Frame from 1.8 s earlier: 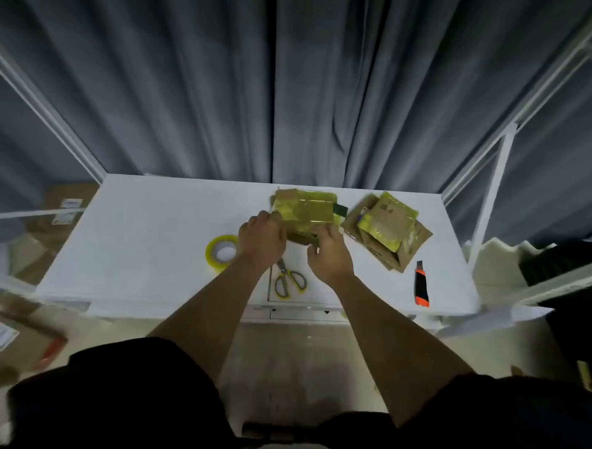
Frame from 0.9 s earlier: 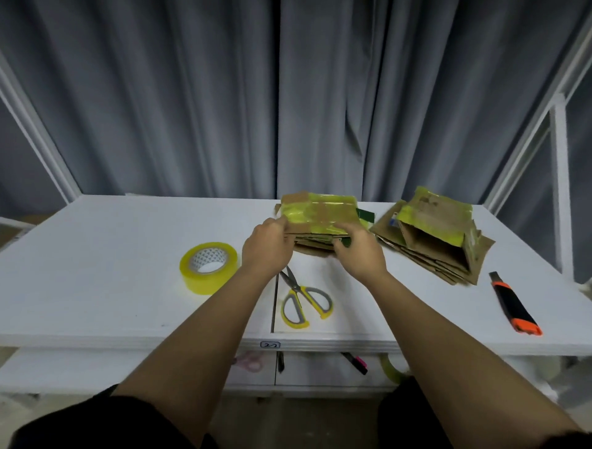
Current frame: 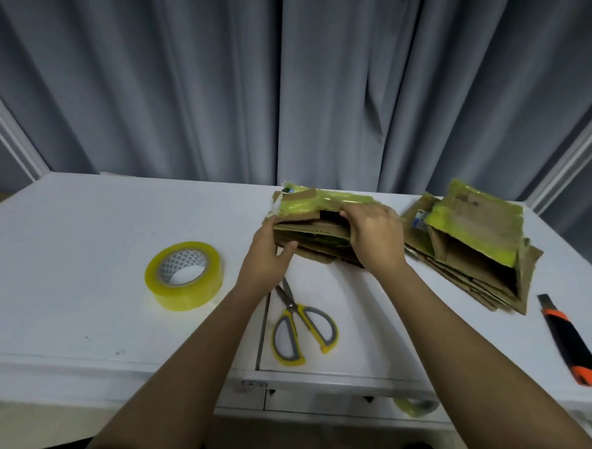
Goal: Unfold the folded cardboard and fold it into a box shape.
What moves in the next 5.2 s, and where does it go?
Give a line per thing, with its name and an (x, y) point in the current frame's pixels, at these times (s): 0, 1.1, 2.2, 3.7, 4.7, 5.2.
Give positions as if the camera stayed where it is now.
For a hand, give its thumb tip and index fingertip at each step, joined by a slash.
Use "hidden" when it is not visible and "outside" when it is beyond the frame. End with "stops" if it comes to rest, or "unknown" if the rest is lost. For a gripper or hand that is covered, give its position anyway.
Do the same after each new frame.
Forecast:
small cardboard box covered in yellow tape: (319, 206) (336, 286) (374, 242) (353, 282) (350, 296) (356, 292)
left hand: (295, 240)/(284, 221) (300, 290)/(300, 279) (332, 216)/(331, 231) (307, 262)/(303, 270) (313, 294)/(312, 264) (337, 304)/(335, 263)
right hand: (349, 215)/(345, 217) (353, 262)/(351, 267) (432, 228)/(459, 176) (384, 291)/(406, 285) (384, 284)/(399, 286) (390, 303)/(406, 307)

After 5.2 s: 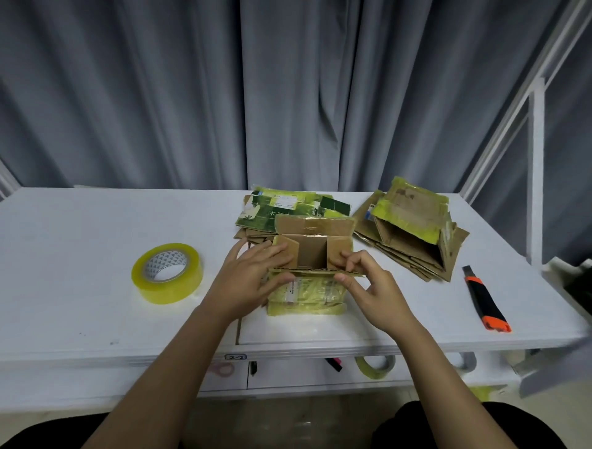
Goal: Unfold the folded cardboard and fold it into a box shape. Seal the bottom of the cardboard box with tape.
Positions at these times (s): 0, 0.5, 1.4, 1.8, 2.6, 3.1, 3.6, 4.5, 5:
left hand: (292, 275)/(294, 249) (295, 249)/(274, 231) (301, 238)/(308, 232) (298, 228)/(280, 213) (284, 221)/(295, 221) (282, 225)/(292, 221) (288, 211)/(294, 211) (174, 287)/(168, 262) (173, 289)/(179, 267)
right hand: (336, 275)/(347, 276) (334, 251)/(354, 205) (346, 244)/(341, 241) (348, 235)/(345, 223) (344, 225)/(337, 219) (344, 229)/(338, 219) (323, 233)/(319, 212) (227, 281)/(213, 266) (193, 282)/(198, 279)

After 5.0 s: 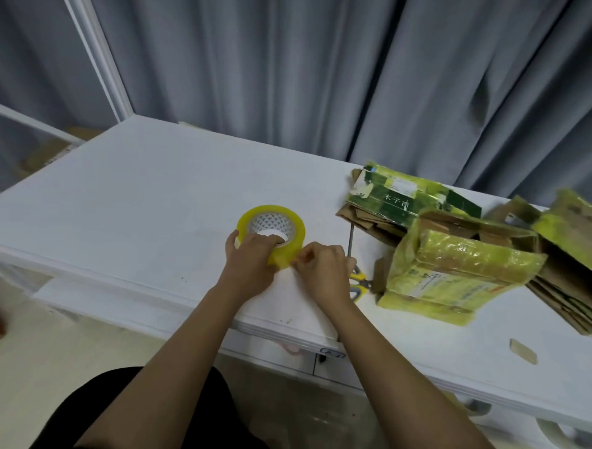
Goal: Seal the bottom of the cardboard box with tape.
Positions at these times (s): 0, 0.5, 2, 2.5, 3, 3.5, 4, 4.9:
roll of yellow packing tape: (271, 234) (280, 239) outside outside outside outside outside outside
left hand: (274, 257)/(282, 234) (292, 250)/(279, 236) outside outside (579, 158)/(574, 173) (539, 169)/(538, 177) (503, 189)/(493, 175) (487, 259)/(464, 188)
right hand: (296, 255)/(300, 253) (305, 229)/(297, 228) outside outside outside outside outside (564, 185)/(552, 185)

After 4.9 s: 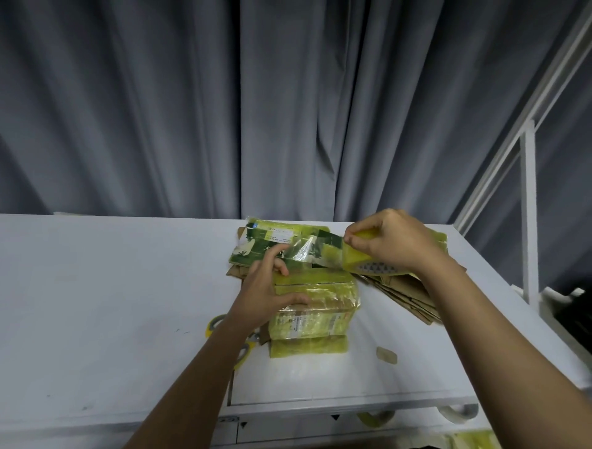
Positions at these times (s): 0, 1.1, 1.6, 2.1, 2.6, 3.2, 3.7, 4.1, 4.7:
roll of yellow packing tape: (377, 256) (356, 260) (369, 260) (354, 261) (350, 261) (334, 266) (330, 268) stops
left hand: (314, 299)/(292, 244) (312, 293)/(285, 242) (308, 288)/(280, 243) (309, 289)/(274, 242) (247, 248)/(248, 257) (252, 281)/(254, 287) (251, 293)/(261, 310) (261, 294)/(266, 314) (267, 293)/(274, 308)
right hand: (344, 234)/(341, 233) (315, 240)/(313, 238) (328, 235)/(327, 237) (314, 233)/(311, 234) (310, 234)/(308, 239) (289, 244)/(285, 239) (285, 249)/(274, 214) (283, 251)/(283, 232) (281, 253)/(280, 230)

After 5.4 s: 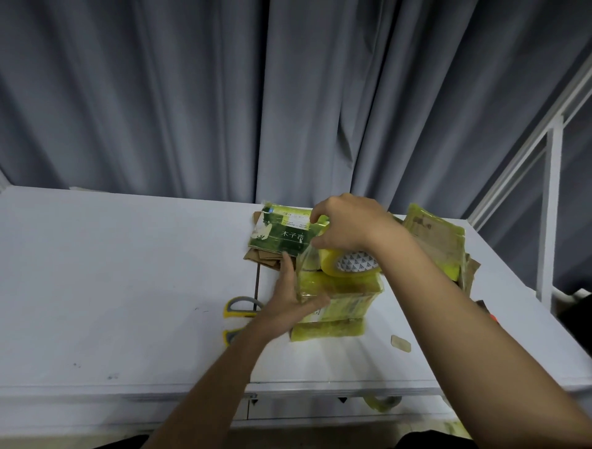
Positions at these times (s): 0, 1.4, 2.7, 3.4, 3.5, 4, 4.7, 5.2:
small cardboard box covered in yellow tape: (333, 300) (344, 292) (343, 289) (343, 289) (343, 290) (345, 291) (345, 290) (336, 293)
roll of yellow packing tape: (353, 256) (416, 264) (413, 284) (415, 285) (415, 285) (425, 261) (410, 279) (400, 289)
left hand: (331, 290)/(290, 248) (334, 304)/(317, 256) (333, 297)/(319, 257) (343, 293)/(333, 260) (346, 295)/(343, 256) (357, 294)/(344, 264) (342, 262)/(335, 264) (368, 255)/(336, 247)
right hand: (309, 236)/(306, 212) (378, 238)/(393, 241) (375, 255)/(370, 256) (372, 258)/(370, 263) (373, 259)/(370, 264) (382, 239)/(376, 243) (376, 256)/(383, 262) (373, 258)/(369, 259)

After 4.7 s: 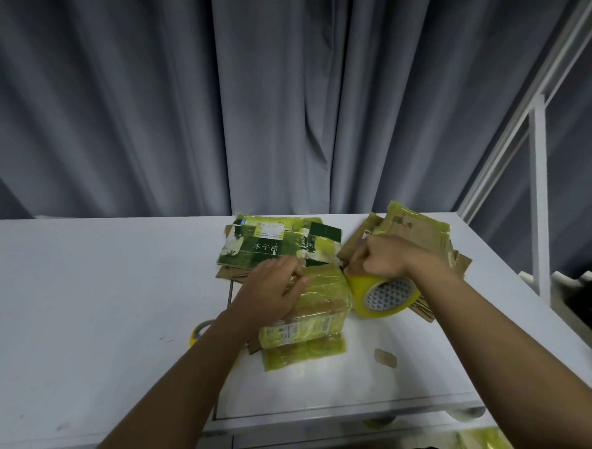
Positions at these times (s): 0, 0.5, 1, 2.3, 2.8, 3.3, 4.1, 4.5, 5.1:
small cardboard box covered in yellow tape: (306, 312) (301, 312) (301, 315) (288, 316) (266, 333) (256, 334) (316, 305) (310, 309) (311, 301)
roll of yellow packing tape: (384, 290) (375, 301) (376, 305) (362, 358) (249, 408) (221, 411) (248, 386) (250, 380) (263, 358)
yellow and gray scissors: (204, 333) (204, 333) (204, 333) (204, 333) (204, 333) (204, 333) (204, 333) (204, 333) (223, 341)
left hand: (307, 278)/(302, 280) (337, 266)/(306, 259) (295, 276)/(244, 267) (311, 343)/(280, 287) (235, 346)/(238, 373) (214, 361)/(223, 367) (270, 336)/(262, 359) (258, 335)/(262, 348) (210, 357)/(191, 331)
right hand: (346, 267)/(353, 273) (344, 269)/(341, 270) (345, 275)/(338, 279) (332, 314)/(329, 307) (259, 361)/(285, 351) (266, 374)/(238, 305) (304, 333)/(306, 272) (290, 307)/(290, 265) (289, 298)/(287, 275)

